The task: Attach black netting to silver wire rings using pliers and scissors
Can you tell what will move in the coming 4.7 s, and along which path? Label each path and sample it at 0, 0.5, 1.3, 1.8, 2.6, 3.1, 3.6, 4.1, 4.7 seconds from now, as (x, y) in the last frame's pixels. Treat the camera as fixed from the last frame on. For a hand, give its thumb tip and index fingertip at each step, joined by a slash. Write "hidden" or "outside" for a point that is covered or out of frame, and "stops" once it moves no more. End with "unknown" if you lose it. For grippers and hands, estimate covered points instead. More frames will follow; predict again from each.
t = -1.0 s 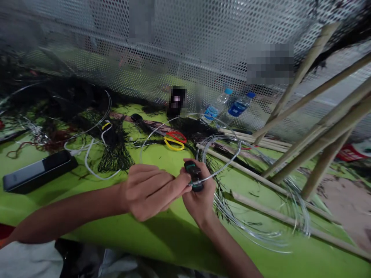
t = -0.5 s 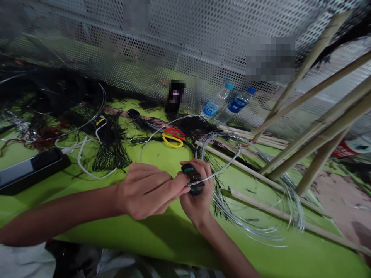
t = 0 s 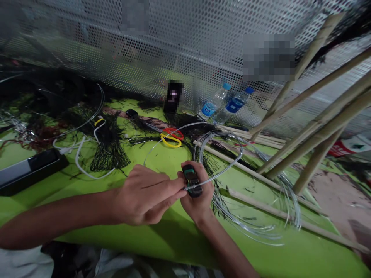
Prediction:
silver wire ring: (192, 156) (189, 154) (188, 152) (189, 147) (159, 96) (159, 94) (154, 101) (155, 105) (166, 108)
left hand: (179, 187)/(187, 185) (179, 184)/(185, 182) (177, 183)/(184, 180) (177, 184)/(183, 182) (170, 165)/(169, 162) (170, 166)/(170, 161) (172, 165)/(174, 157) (169, 170)/(176, 158) (172, 165)/(174, 162)
right hand: (181, 177)/(182, 167) (180, 180)/(178, 165) (180, 182)/(179, 168) (179, 184)/(178, 170) (181, 178)/(182, 181) (182, 182)/(193, 193) (183, 181)/(195, 194) (181, 183)/(191, 194) (181, 180)/(188, 192)

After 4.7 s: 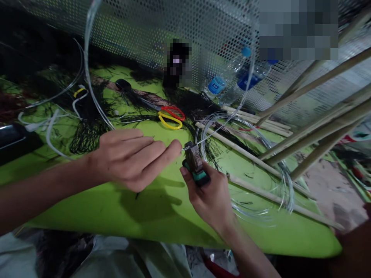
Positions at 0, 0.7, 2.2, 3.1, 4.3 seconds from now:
green and black pliers: (197, 168) (190, 165) (191, 168) (192, 167) (197, 154)
silver wire ring: (171, 58) (171, 85) (153, 23) (154, 36) (158, 92)
left hand: (174, 149)/(177, 145) (177, 158)/(178, 156) (181, 151)/(178, 161) (179, 149)/(176, 160) (160, 132)/(166, 135)
right hand: (183, 167)/(191, 181) (172, 160)/(172, 155) (176, 163)/(178, 163) (175, 163)/(174, 158) (180, 151)/(180, 159)

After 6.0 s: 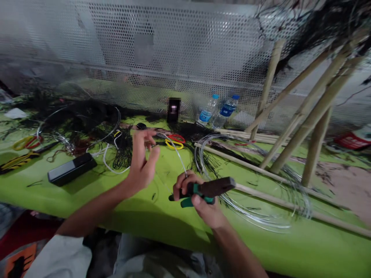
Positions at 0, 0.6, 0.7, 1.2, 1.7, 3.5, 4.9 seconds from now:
green and black pliers: (200, 192) (187, 201) (199, 191) (197, 169) (191, 169) (195, 179) (191, 185)
silver wire ring: (162, 166) (166, 165) (167, 162) (179, 150) (177, 143) (152, 125) (153, 137)
left hand: (161, 147)/(163, 135) (170, 149)/(174, 158) (169, 147)/(171, 154) (177, 144)/(178, 153) (180, 172)/(183, 172) (173, 160)/(173, 170) (163, 174)/(166, 168)
right hand: (193, 199)/(184, 195) (175, 203)/(171, 199) (187, 189)/(181, 186) (183, 168)/(179, 167) (181, 170)/(183, 157) (186, 180)/(190, 186) (179, 189)/(196, 199)

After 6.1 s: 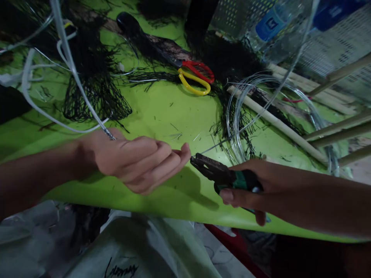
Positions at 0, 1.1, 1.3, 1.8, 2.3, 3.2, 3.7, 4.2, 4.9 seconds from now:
green and black pliers: (229, 176) (221, 178) (222, 179) (227, 175) (213, 158) (203, 147) (205, 153) (210, 155) (205, 154)
silver wire ring: (185, 50) (209, 72) (205, 69) (166, 66) hidden hidden (129, 6) (132, 15) (136, 26)
left hand: (168, 153)/(173, 154) (167, 163)/(175, 155) (178, 165)/(180, 154) (175, 151)/(178, 153) (173, 139)/(178, 129) (168, 119)/(165, 117) (179, 142)/(171, 133) unknown
right hand: (216, 186)/(235, 191) (210, 190)/(235, 199) (208, 187)/(234, 198) (215, 177)/(210, 167) (196, 157)/(196, 146) (186, 146)/(187, 146) (186, 150)/(185, 144) (189, 153)/(188, 146) (186, 151)/(187, 147)

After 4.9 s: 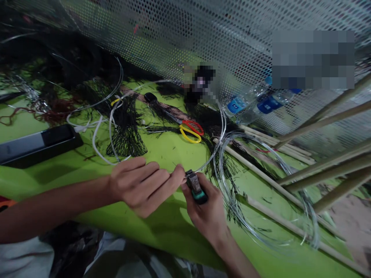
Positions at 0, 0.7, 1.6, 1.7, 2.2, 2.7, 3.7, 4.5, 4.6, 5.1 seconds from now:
green and black pliers: (197, 188) (201, 181) (220, 222) (217, 217) (224, 233) (215, 212) (203, 191) (202, 193) (201, 192) (199, 190)
silver wire ring: (167, 130) (180, 145) (217, 210) (222, 222) (173, 129) (162, 122) (154, 108) (153, 116) (153, 117) (163, 123)
left hand: (181, 175)/(177, 174) (177, 165)/(192, 162) (226, 243)/(223, 243) (230, 256)/(228, 254) (205, 231)/(201, 226) (194, 201)/(199, 206) (187, 175)/(199, 183) unknown
right hand: (184, 185)/(184, 182) (189, 181)/(190, 178) (200, 211)/(205, 195) (199, 209)/(208, 193) (205, 232)/(199, 225) (199, 210)/(197, 210) (188, 193)/(193, 201) (188, 195)/(195, 205) (187, 196)/(196, 207) (184, 192)/(194, 202)

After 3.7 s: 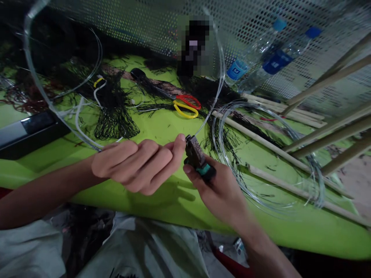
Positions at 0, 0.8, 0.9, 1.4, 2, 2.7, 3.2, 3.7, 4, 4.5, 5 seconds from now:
green and black pliers: (200, 161) (199, 164) (198, 163) (195, 161) (195, 156) (206, 159) (197, 172) stops
silver wire ring: (125, 63) (128, 77) (128, 79) (141, 86) (160, 97) (162, 123) (180, 147) (186, 195) (197, 211) (192, 252) (173, 161)
right hand: (183, 165)/(190, 173) (184, 168)/(192, 177) (183, 168)/(193, 178) (179, 165)/(190, 173) (179, 156)/(186, 159) (192, 165)/(194, 164) (257, 166)/(227, 139) (271, 196)/(244, 202) (281, 216)/(260, 218) (237, 250)/(242, 226) (228, 122)/(223, 121)

